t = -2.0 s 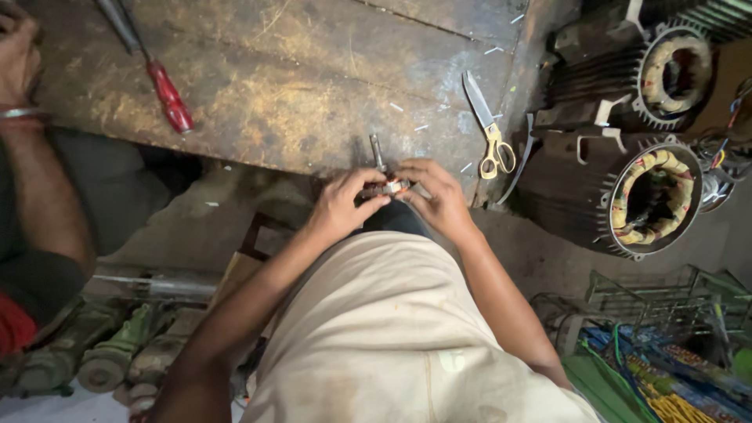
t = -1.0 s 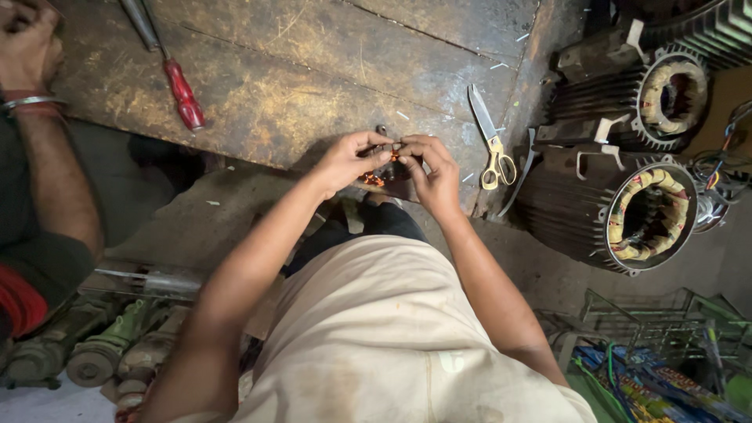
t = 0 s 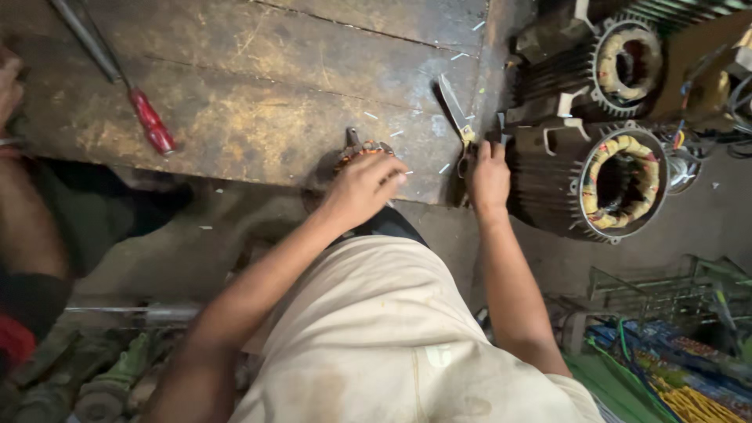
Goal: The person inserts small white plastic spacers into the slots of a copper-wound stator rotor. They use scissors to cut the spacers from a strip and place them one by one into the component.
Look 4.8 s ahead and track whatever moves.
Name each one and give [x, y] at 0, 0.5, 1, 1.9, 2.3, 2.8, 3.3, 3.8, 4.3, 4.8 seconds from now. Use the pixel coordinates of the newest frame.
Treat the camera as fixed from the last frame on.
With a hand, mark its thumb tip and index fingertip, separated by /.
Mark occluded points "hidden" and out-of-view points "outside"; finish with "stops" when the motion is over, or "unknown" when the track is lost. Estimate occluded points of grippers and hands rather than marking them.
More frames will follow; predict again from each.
brass-handled scissors: [464, 132] [493, 121] [534, 161] [450, 181] [468, 164] [475, 130] stops
long white plastic strip: [502, 127] [501, 190] [491, 168] [474, 140] [480, 150] [486, 130] stops
small white plastic spacer: hidden hidden hidden hidden hidden [459, 208] [425, 207] [408, 187] [386, 190] [387, 180]
left hand: [400, 183]/[399, 174] [476, 217]/[478, 202] [490, 172]/[486, 167] [452, 142]/[450, 137] [460, 159]/[457, 156] [452, 212]/[452, 205] [415, 206]/[416, 200] [403, 203]/[397, 198] [383, 195]/[383, 191] [379, 181]/[376, 172]
right hand: [473, 157]/[481, 150] [505, 137]/[501, 150] [532, 208]/[526, 209] [461, 210]/[454, 224] [482, 194]/[478, 186] [470, 212]/[475, 204] [433, 217]/[440, 210] [413, 190]/[410, 176] [395, 205]/[395, 195] [394, 183]/[397, 178]

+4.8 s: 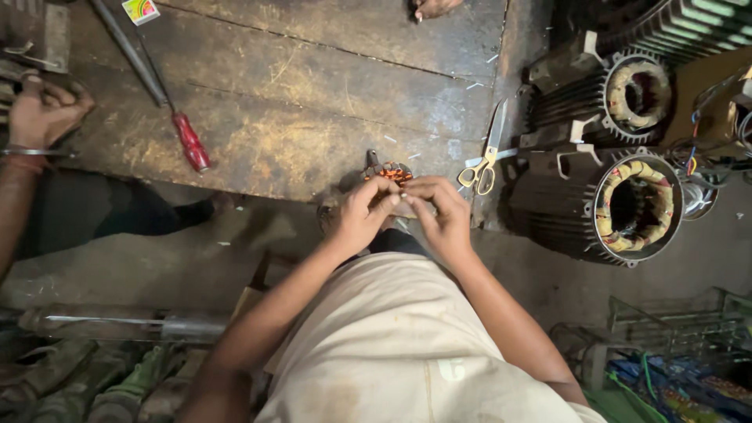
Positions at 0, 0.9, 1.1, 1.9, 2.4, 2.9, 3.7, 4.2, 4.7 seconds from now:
copper-wound stator with shaft: [389, 176] [393, 199] [395, 198] [398, 199] [399, 198] [387, 181] stops
small white plastic spacer: [403, 195] [393, 198] [397, 197] [401, 200] [402, 192] [403, 184] [382, 173] stops
left hand: [396, 196]/[393, 188] [386, 208]/[385, 190] [389, 211]/[389, 192] [393, 210]/[393, 194] [396, 212]/[394, 194] [381, 180]/[378, 162] [372, 181]/[376, 166] [374, 181]/[377, 170] [379, 182]/[377, 170]
right hand: [409, 198]/[412, 192] [402, 212]/[401, 202] [404, 212]/[403, 201] [412, 225]/[404, 203] [413, 207]/[411, 197] [409, 188]/[410, 180] [391, 186]/[392, 178] stops

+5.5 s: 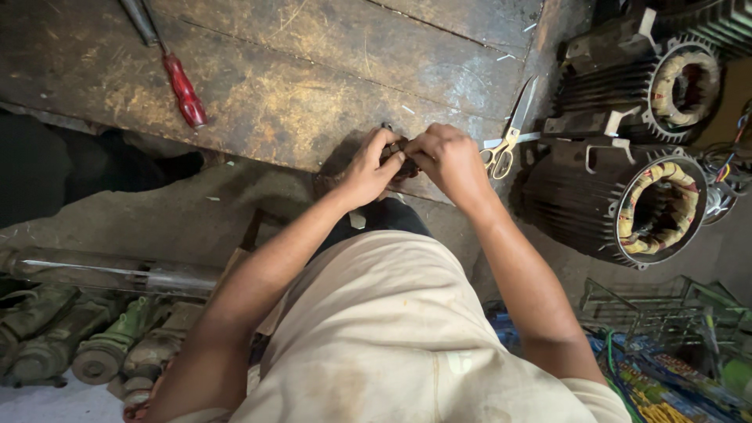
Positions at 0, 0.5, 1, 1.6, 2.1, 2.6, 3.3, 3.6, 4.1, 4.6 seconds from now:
copper-wound stator with shaft: [398, 157] [392, 162] [394, 162] [401, 184] [400, 155] [391, 161] [393, 161] [414, 163] [405, 155] [405, 155]
brass-handled scissors: [511, 136] [511, 136] [511, 136] [511, 136] [511, 136] [511, 136] [511, 136] [520, 139] [512, 147] [506, 203]
small white plastic spacer: [404, 147] [401, 148] [404, 145] [414, 181] [411, 144] [412, 146] [414, 149] hidden hidden hidden
left hand: [402, 156]/[399, 140] [397, 155]/[393, 139] [400, 152]/[395, 139] [405, 193]/[404, 165] [407, 159]/[400, 134] [402, 153]/[405, 141] [407, 160]/[404, 143] [431, 152]/[427, 132] [505, 149]/[507, 133] [507, 137]/[505, 132]
right hand: [414, 157]/[413, 148] [407, 154]/[414, 148] [408, 150]/[416, 149] [418, 192]/[424, 171] [416, 164]/[424, 140] [418, 159]/[421, 152] [423, 157]/[422, 152] [483, 155]/[488, 154] [510, 160]/[502, 168] [505, 231]/[506, 243]

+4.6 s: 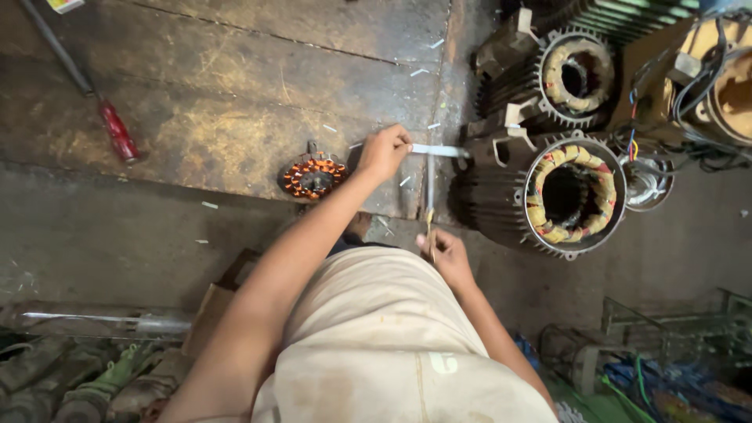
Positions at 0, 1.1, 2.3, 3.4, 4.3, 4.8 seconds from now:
brass-handled scissors: [429, 211] [426, 151] stops
small white plastic spacer: hidden [391, 187] [312, 211] [278, 194] [281, 172] [275, 166]
left hand: [410, 148]/[407, 143] [384, 191]/[385, 187] [306, 218]/[306, 213] [272, 195]/[272, 191] [280, 177]/[280, 161] [289, 176]/[283, 161]
right hand: [417, 237]/[425, 250] [403, 197]/[406, 183] [316, 205]/[315, 200] [281, 195]/[280, 190] [292, 177]/[287, 171] [288, 177]/[282, 169]

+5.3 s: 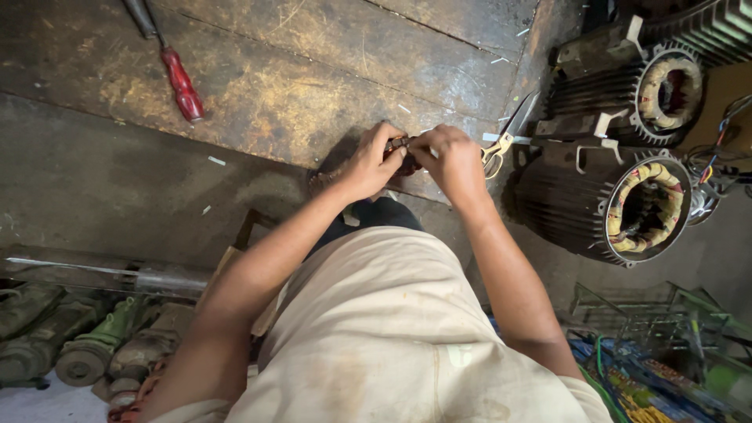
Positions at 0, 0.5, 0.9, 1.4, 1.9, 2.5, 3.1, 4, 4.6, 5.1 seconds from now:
copper-wound stator with shaft: [403, 154] [395, 160] [402, 159] [404, 176] [392, 157] [391, 158] [405, 147] stops
brass-handled scissors: [504, 141] [504, 141] [504, 141] [504, 141] [504, 141] [504, 141] [513, 139] [487, 204] [475, 181] [479, 139]
long white plastic strip: [516, 139] [516, 139] [516, 139] [516, 139] [516, 139] [516, 139] [516, 139] [521, 140] [510, 132] [521, 120]
small white plastic spacer: [408, 142] [405, 146] [409, 146] [414, 174] [409, 140] [410, 144] [441, 131] hidden hidden hidden
left hand: [403, 151]/[398, 132] [400, 150]/[395, 137] [404, 157]/[399, 138] [406, 183]/[399, 160] [398, 153]/[398, 134] [403, 156]/[401, 145] [432, 138]/[428, 124] [499, 142]/[499, 134] [491, 136]/[490, 129] [490, 191]/[489, 187]
right hand: [415, 152]/[417, 142] [409, 150]/[417, 149] [412, 159]/[422, 147] [419, 181]/[425, 165] [414, 151]/[419, 144] [418, 155]/[418, 149] [482, 149]/[493, 149] [495, 228]/[497, 242] [486, 210]/[487, 225] [516, 199]/[518, 185]

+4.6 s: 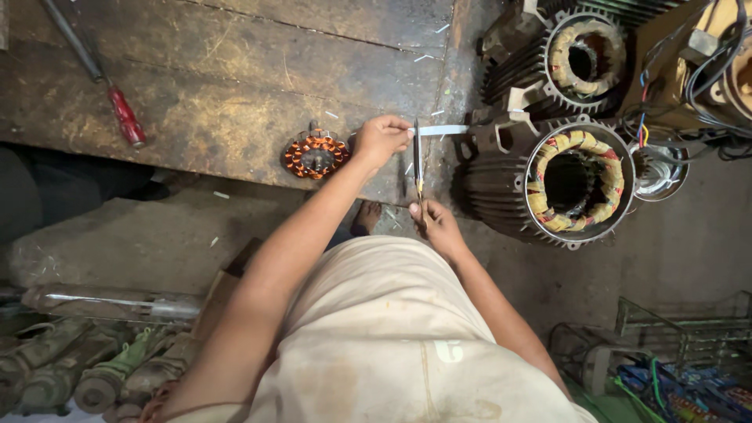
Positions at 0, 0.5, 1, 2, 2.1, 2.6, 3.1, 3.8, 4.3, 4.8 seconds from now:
copper-wound stator with shaft: [315, 155] [315, 155] [315, 155] [315, 155] [315, 155] [315, 155] [312, 151] [316, 174] stops
brass-handled scissors: [418, 182] [413, 141] stops
long white plastic strip: [441, 129] [451, 117] stops
small white plastic spacer: hidden [399, 178] [349, 193] [289, 183] [284, 183] [282, 181] [302, 152] [295, 169] stops
left hand: [410, 134]/[410, 128] [392, 183]/[393, 179] [349, 194]/[350, 190] [294, 185]/[292, 181] [288, 185]/[286, 180] [286, 183]/[288, 176] [291, 146]/[280, 133] [293, 177]/[289, 158] stops
right hand: [414, 206]/[420, 221] [410, 185]/[412, 172] [352, 203]/[351, 191] [289, 187]/[288, 178] [282, 189]/[281, 179] [277, 184]/[281, 175] [307, 156]/[311, 152] [306, 168]/[304, 163] [310, 176]/[306, 169] [310, 173]/[308, 168]

